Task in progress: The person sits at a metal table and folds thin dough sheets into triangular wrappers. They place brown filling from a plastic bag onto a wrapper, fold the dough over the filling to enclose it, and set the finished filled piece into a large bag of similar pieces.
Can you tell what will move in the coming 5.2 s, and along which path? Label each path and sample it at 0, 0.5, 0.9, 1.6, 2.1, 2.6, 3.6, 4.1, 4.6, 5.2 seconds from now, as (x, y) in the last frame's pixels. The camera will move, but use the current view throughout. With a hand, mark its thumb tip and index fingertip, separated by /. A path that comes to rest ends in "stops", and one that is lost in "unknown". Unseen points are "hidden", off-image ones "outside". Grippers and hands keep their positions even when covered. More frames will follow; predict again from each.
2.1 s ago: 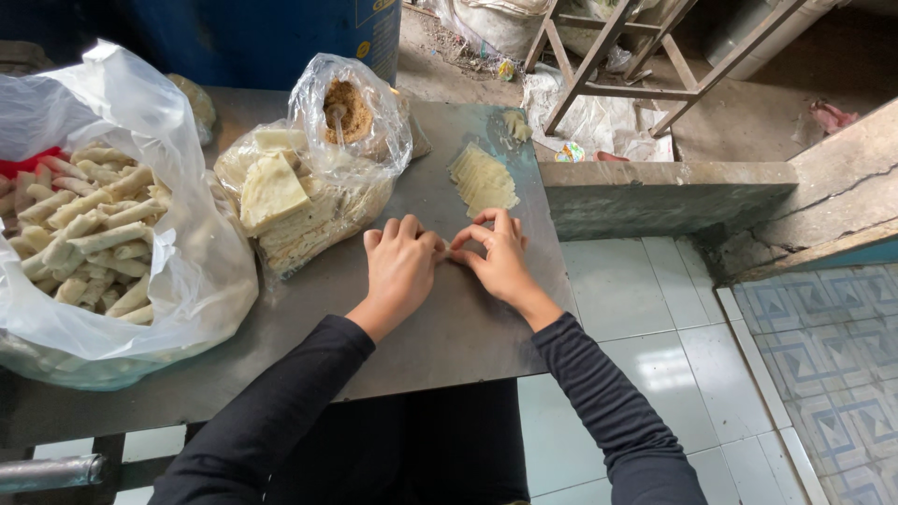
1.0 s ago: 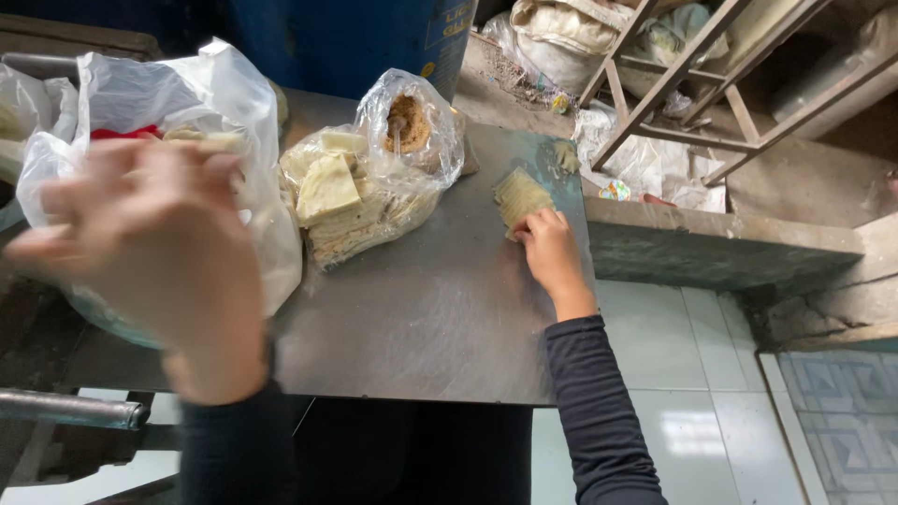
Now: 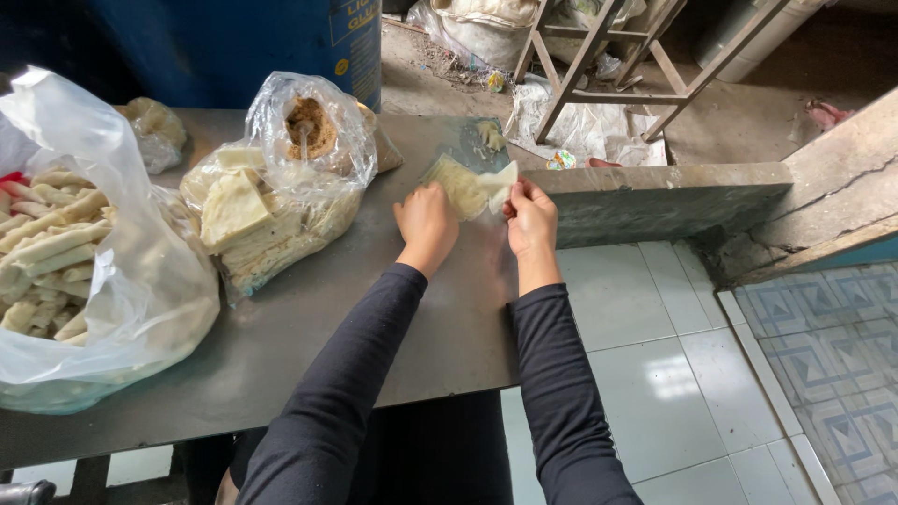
thin triangular dough wrapper: (460, 194) (411, 263) (405, 277) (411, 283) (410, 282) (410, 281) stops
thin triangular dough wrapper: (498, 184) (467, 216) (426, 270) hidden hidden (430, 261) stops
small clear plastic spoon: (303, 143) (303, 143) (303, 143) (328, 126) (343, 116) (383, 132) (398, 288) (417, 217) hidden hidden
left hand: (444, 205)/(441, 202) (385, 269)/(382, 255) (381, 280)/(378, 262) (391, 290)/(385, 276) (387, 282)/(383, 267) (383, 286)/(380, 265) (377, 281)/(375, 258) (380, 276)/(382, 259) (393, 279)/(391, 266) (396, 282)/(386, 269)
right hand: (513, 181)/(513, 174) (476, 227)/(474, 222) (441, 259)/(440, 244) (335, 170)/(331, 158) (355, 110)/(358, 115) (429, 121)/(417, 124) (443, 304)/(423, 299) (476, 222)/(466, 217) (415, 228)/(415, 207) (425, 282)/(427, 273)

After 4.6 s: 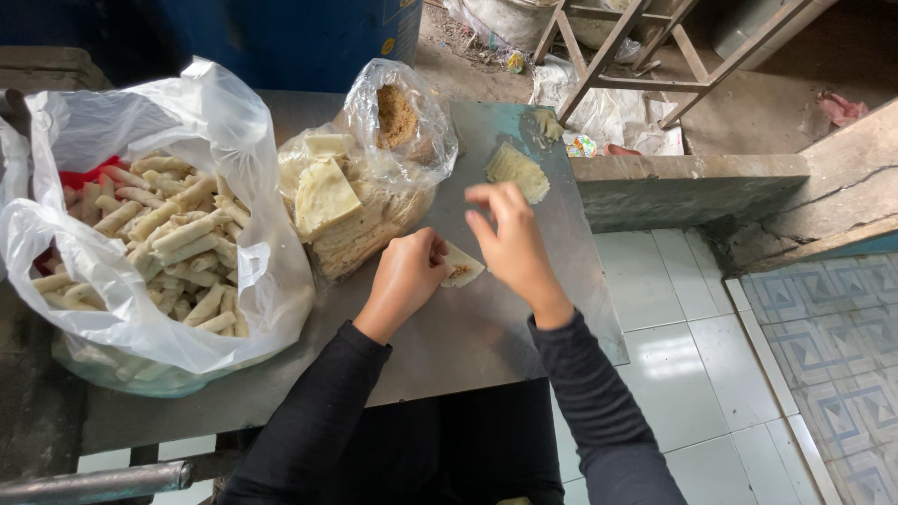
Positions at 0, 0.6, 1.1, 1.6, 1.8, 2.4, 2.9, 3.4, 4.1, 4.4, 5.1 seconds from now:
thin triangular dough wrapper: (459, 265) (454, 264) (457, 264) (456, 262) (457, 260) (454, 261) (447, 256) (443, 249) stops
left hand: (442, 266)/(439, 253) (445, 268)/(436, 256) (442, 266)/(437, 255) (445, 265)/(441, 256) (446, 265)/(441, 256) (446, 267)/(444, 263) (437, 257)/(436, 253) (429, 254)/(432, 253) (431, 257)/(427, 251) (439, 252)/(430, 244) (435, 245)/(430, 244)
right hand: (470, 216)/(471, 194) (475, 269)/(477, 260) (470, 275)/(476, 249) (476, 271)/(479, 262) (469, 273)/(473, 260) (458, 289)/(453, 271) (455, 276)/(455, 265) (455, 255)/(447, 252) (449, 250)/(452, 247) (448, 251)/(454, 245) (448, 245)/(451, 239)

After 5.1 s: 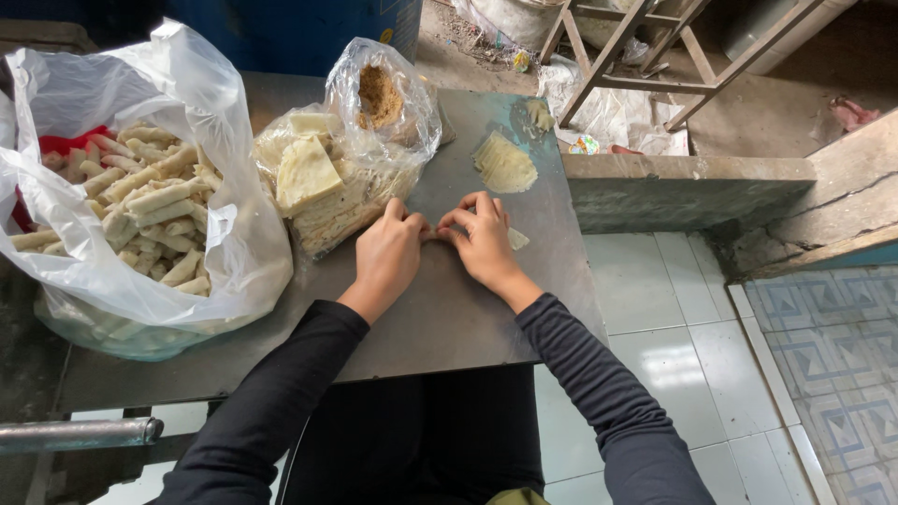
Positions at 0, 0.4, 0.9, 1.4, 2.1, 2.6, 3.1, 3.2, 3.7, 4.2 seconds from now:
thin triangular dough wrapper: (431, 234) (434, 242) (431, 232) (189, 159) hidden hidden hidden hidden hidden hidden
thin triangular dough wrapper: (516, 238) (516, 238) (489, 238) (428, 256) (446, 248) (449, 246) (441, 247) (436, 248) (426, 248) (427, 248)
small clear plastic spoon: hidden hidden hidden hidden hidden (411, 97) (457, 159) (463, 198) (436, 244) (456, 253)
left hand: (425, 233)/(421, 233) (424, 231)/(412, 216) (435, 232)/(422, 225) (172, 143)/(127, 173) (431, 269)/(421, 266) (441, 247)/(419, 235) (425, 257)/(414, 243) (416, 256)/(407, 243) (401, 253)/(391, 238) (406, 247)/(399, 236)
right hand: (440, 235)/(443, 229) (441, 232)/(448, 217) (484, 259)/(488, 250) (431, 232)/(425, 224) (374, 102)/(374, 98) (444, 76)/(429, 89) (515, 147)/(499, 153) (514, 182)/(498, 189) (475, 237)/(462, 239) (495, 267)/(479, 262)

